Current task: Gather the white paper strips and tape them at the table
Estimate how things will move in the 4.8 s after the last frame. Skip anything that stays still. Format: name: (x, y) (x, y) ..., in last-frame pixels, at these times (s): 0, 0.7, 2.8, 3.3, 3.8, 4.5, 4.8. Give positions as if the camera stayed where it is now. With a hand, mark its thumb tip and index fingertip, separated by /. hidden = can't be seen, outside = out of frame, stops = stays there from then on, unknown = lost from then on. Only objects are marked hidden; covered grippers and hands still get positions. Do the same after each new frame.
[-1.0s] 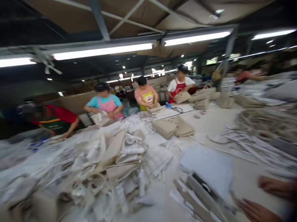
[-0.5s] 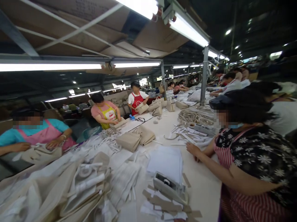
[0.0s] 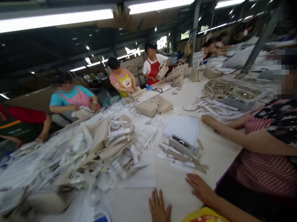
bunch of white and brown paper strips: (181, 160) (181, 160) (171, 154) (174, 168) (176, 178) (179, 186) (179, 187)
left hand: (168, 207)/(160, 194) (158, 201)/(153, 191) (171, 150)/(170, 152) (170, 155)/(170, 156) (174, 166)/(170, 167) (172, 176)/(168, 174) (173, 176)/(169, 175)
right hand: (194, 192)/(185, 181) (182, 170)/(176, 157) (179, 167)/(170, 159) (180, 172)/(176, 170) (177, 180)/(173, 176) (171, 155)/(173, 154) (170, 154)/(172, 153)

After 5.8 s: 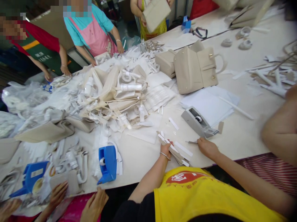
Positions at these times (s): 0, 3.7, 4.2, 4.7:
bunch of white and brown paper strips: (174, 151) (162, 141) (166, 143) (163, 143)
left hand: (171, 144)/(168, 141) (167, 135)/(164, 136) (160, 131)/(159, 130) (156, 132)/(155, 131)
right hand: (200, 144)/(199, 146) (170, 143)/(169, 141) (174, 149)/(171, 150) (170, 147)/(170, 151)

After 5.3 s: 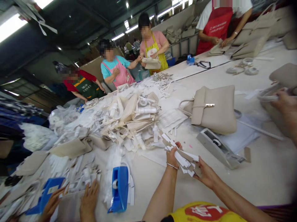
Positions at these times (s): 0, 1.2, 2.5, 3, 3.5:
bunch of white and brown paper strips: (183, 158) (192, 167) (200, 157) (187, 171) (195, 167)
left hand: (176, 148)/(173, 143) (198, 172)/(201, 170) (203, 169)/(204, 162) (195, 166)/(194, 165) (202, 161)/(201, 160)
right hand: (197, 156)/(192, 160) (195, 130)/(195, 132) (204, 131)/(204, 134) (219, 121)/(218, 123) unknown

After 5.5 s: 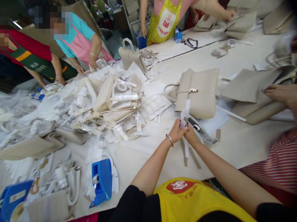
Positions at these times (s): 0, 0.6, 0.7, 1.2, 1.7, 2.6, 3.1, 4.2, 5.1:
bunch of white and brown paper strips: (186, 131) (189, 146) (186, 143) (185, 140) (187, 143) (200, 148) (200, 159) (252, 192) (243, 182)
left hand: (187, 128)/(181, 118) (193, 159)/(191, 148) (190, 153)/(190, 144) (174, 135)/(169, 125) (174, 137)/(172, 130) (182, 147)/(182, 139) (181, 163)/(174, 145) (206, 159)/(200, 144) (209, 162)/(207, 149)
right hand: (180, 125)/(180, 120) (192, 154)/(192, 149) (189, 150)/(191, 143) (189, 145)/(190, 139) (194, 147)/(193, 146) (203, 155)/(202, 148) (199, 155)/(196, 155) (243, 186)/(240, 184) (236, 178)/(235, 178)

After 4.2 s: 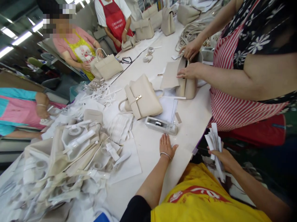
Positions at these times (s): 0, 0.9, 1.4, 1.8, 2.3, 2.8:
bunch of white and brown paper strips: (216, 150) (207, 147) (244, 138) (239, 139) (224, 137) (205, 121)
left hand: (178, 147)/(169, 136) (182, 147)/(176, 137) (203, 141)/(201, 139) (185, 124)/(180, 119) (192, 139)/(188, 131) (192, 141)/(193, 139)
right hand: (209, 150)/(208, 149) (202, 147)/(202, 147) (230, 142)/(234, 139) (228, 143)/(231, 141) (217, 139)/(216, 138) (200, 123)/(201, 125)

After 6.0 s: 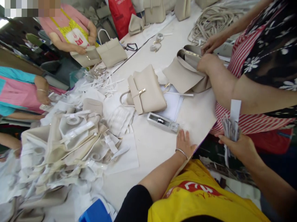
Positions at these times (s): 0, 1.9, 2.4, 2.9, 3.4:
bunch of white and brown paper strips: (231, 133) (161, 141) stops
left hand: (199, 148)/(189, 134) (155, 122)/(152, 120) (147, 133)/(141, 131) (171, 161)/(167, 150) (175, 181)/(172, 183)
right hand: (220, 136)/(220, 135) (176, 131)/(175, 123) (182, 135)/(181, 128) (241, 178)/(247, 172) (231, 181)/(227, 165)

